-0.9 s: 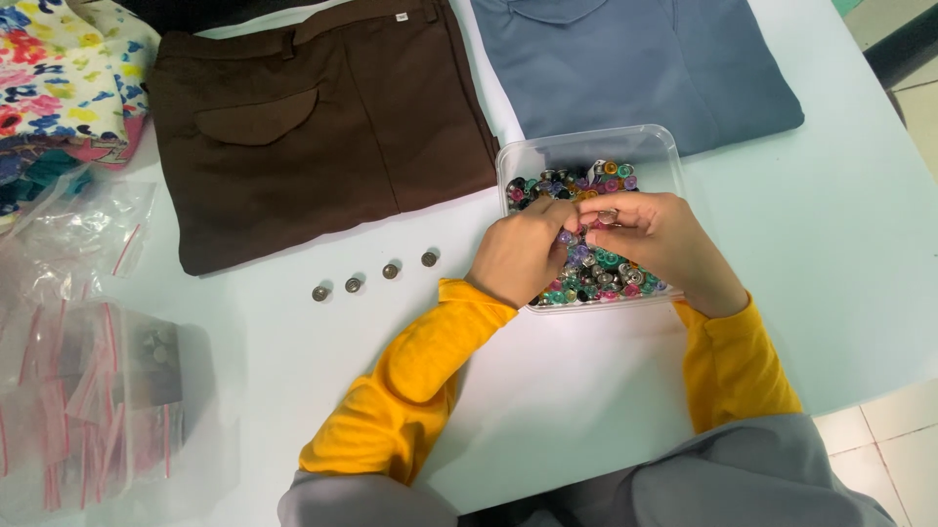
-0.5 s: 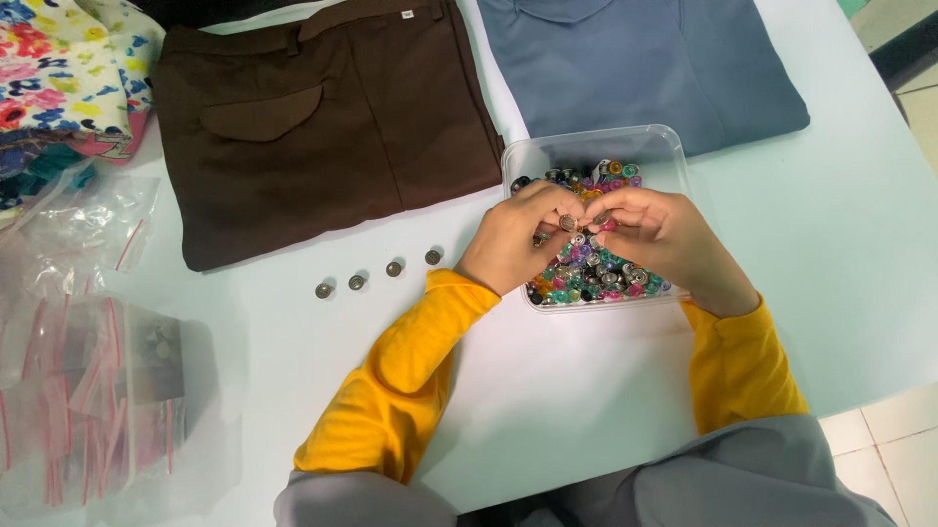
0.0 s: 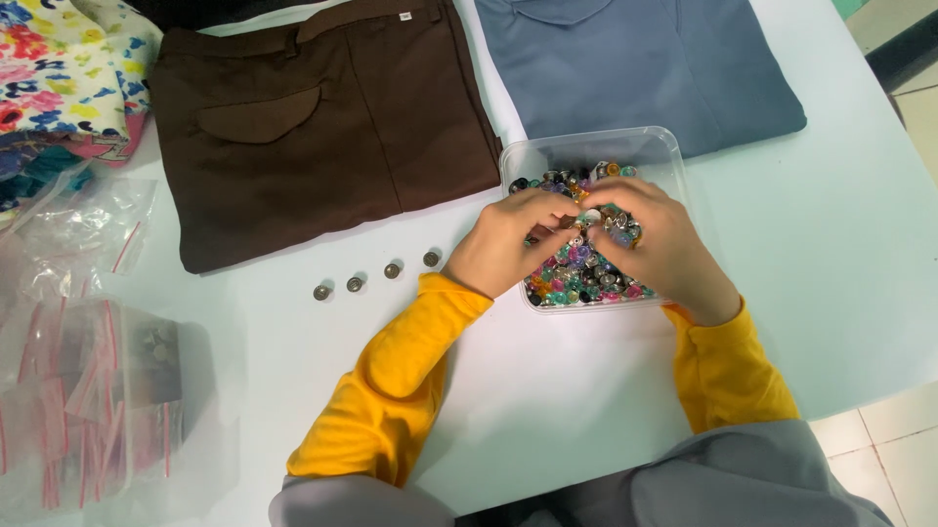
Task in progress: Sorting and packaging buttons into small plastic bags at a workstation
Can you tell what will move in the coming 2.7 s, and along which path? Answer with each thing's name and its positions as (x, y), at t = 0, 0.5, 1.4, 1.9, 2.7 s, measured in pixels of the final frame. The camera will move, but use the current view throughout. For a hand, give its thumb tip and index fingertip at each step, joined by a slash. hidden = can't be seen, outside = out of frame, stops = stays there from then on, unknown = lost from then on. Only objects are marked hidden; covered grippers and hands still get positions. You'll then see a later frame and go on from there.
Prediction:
round dark brown button: (566, 221) (551, 243) (521, 289) (356, 324) (380, 306)
round dark brown button: hidden hidden hidden (412, 349) (412, 295)
left hand: (570, 233)/(579, 210) (544, 258)/(553, 252) (526, 296)/(536, 283) (357, 342)/(359, 334) (383, 316)/(385, 316)
right hand: (596, 229)/(581, 205) (585, 244)/(574, 231) (592, 294)/(576, 276) (416, 370)/(403, 343) (417, 305)/(414, 297)

